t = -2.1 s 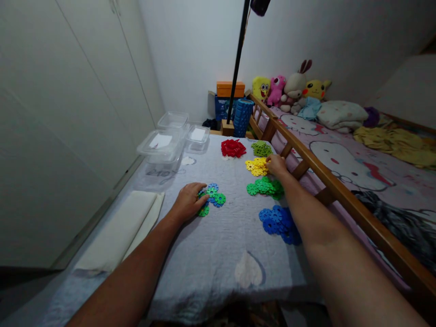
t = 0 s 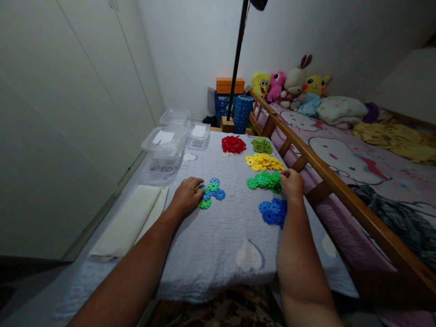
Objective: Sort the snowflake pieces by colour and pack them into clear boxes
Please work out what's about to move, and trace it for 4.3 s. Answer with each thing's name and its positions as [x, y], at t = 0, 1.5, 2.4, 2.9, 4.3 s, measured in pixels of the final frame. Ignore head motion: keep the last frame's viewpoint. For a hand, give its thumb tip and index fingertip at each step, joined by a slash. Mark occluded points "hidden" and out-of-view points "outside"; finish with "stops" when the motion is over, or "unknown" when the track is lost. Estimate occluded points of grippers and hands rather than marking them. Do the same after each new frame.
blue snowflake piece: [220, 194] [220, 193] [288, 204] hidden hidden
green snowflake piece: [214, 186] [214, 186] [214, 186] [214, 186] [242, 175]
right hand: [282, 177]/[279, 175] [221, 197]/[220, 192] [288, 203]/[285, 205] [276, 194]/[271, 193] [246, 174]/[242, 176]

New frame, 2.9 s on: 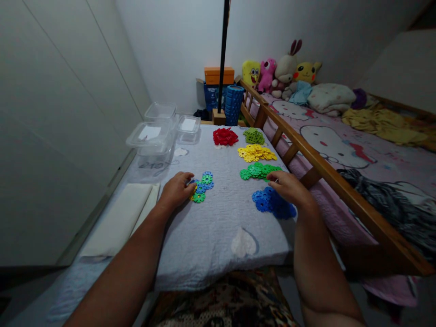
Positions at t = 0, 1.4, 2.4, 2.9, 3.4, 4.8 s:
green snowflake piece: [206, 180] [234, 167] hidden hidden hidden hidden
blue snowflake piece: [209, 185] [209, 185] [209, 185] [209, 185] [213, 187] [280, 192]
green snowflake piece: [199, 197] [199, 197] [199, 197] [200, 198] [201, 194] [206, 191]
left hand: [194, 184]/[194, 178] [197, 185]/[197, 180] [199, 201]/[200, 180] [197, 203]/[201, 180] [199, 198]/[201, 179] [200, 197]/[201, 180]
right hand: [268, 183]/[264, 183] [238, 165]/[234, 168] [273, 164]/[269, 164] [214, 186]/[210, 180] [211, 192]/[211, 184] [276, 195]/[272, 186]

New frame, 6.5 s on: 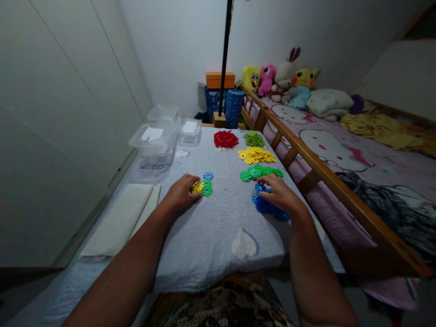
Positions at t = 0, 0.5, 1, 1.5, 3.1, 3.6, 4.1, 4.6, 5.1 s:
blue snowflake piece: [261, 188] [282, 195] hidden hidden hidden hidden hidden hidden hidden
yellow snowflake piece: [199, 186] [199, 186] [203, 186] [201, 187] [258, 152] hidden hidden hidden hidden
yellow snowflake piece: [195, 189] [195, 189] [197, 190] [196, 192] [198, 189] [198, 186] [198, 185] [243, 153] [251, 150]
left hand: [201, 194]/[201, 182] [200, 195]/[200, 181] [200, 195]/[200, 186] [197, 195]/[200, 184] [199, 194]/[201, 187] [197, 192]/[199, 179] [188, 187]/[195, 174] [192, 188]/[197, 178] [191, 189]/[197, 180]
right hand: [261, 193]/[255, 184] [280, 201]/[274, 192] [242, 193]/[237, 184] [202, 193]/[202, 184] [256, 150]/[258, 146] [208, 184]/[205, 178] [199, 190]/[197, 181] [244, 156]/[244, 150] [251, 154]/[251, 148]

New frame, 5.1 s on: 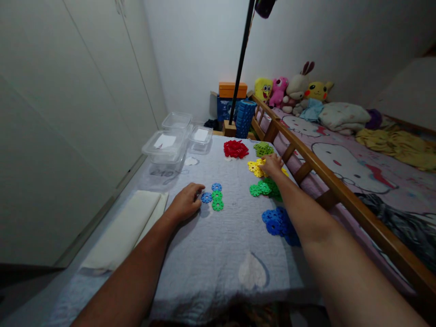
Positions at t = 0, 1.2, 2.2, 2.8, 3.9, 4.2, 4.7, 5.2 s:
green snowflake piece: [217, 205] [218, 204] [271, 187] hidden hidden hidden hidden hidden
green snowflake piece: [217, 196] [217, 196] [217, 196] [217, 196] [222, 198] [250, 186] [260, 188] hidden
right hand: [261, 166]/[262, 160] [216, 211]/[217, 200] [271, 188]/[268, 180] [256, 184]/[255, 177] [221, 201]/[221, 193] [250, 188]/[247, 180] [261, 190]/[256, 181] [228, 193]/[227, 184]

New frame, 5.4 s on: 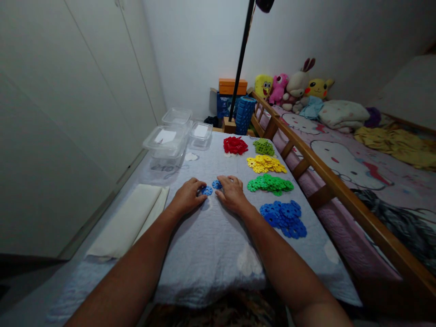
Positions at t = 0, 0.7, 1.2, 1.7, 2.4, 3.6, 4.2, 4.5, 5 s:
blue snowflake piece: [217, 184] [224, 190] [275, 197] [287, 209] hidden hidden hidden hidden hidden
blue snowflake piece: [207, 191] [207, 191] [207, 191] [207, 191] [207, 191] [241, 194] [276, 206] hidden hidden
right hand: [217, 192]/[216, 179] [223, 192]/[221, 184] [275, 201]/[269, 189] [284, 214]/[278, 201] [243, 200]/[238, 190] [240, 199]/[235, 188] [273, 210]/[269, 198] [264, 205]/[260, 194] [213, 207]/[213, 197]

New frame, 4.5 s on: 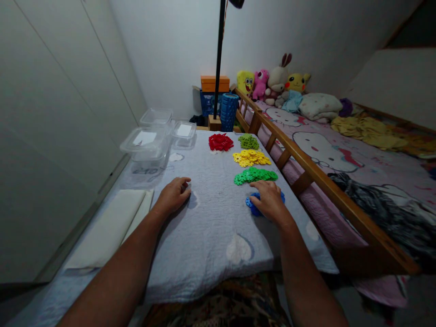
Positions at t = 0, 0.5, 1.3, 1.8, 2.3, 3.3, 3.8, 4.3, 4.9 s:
clear lidded box with white label: [145, 144] [145, 144] [145, 144] [145, 141] [146, 143] [192, 174] [201, 183] stops
left hand: [189, 190]/[191, 182] [190, 190]/[191, 182] [181, 175]/[180, 168] [156, 156]/[155, 147] [151, 154]/[153, 150] [198, 194]/[201, 197] [214, 204]/[209, 189] stops
right hand: [250, 196]/[246, 187] [201, 204]/[201, 194] [203, 200]/[202, 194] [204, 201]/[203, 195] [204, 200]/[202, 195] [218, 181]/[216, 179] [217, 182]/[218, 179] [218, 183]/[220, 178] [219, 182]/[221, 175]

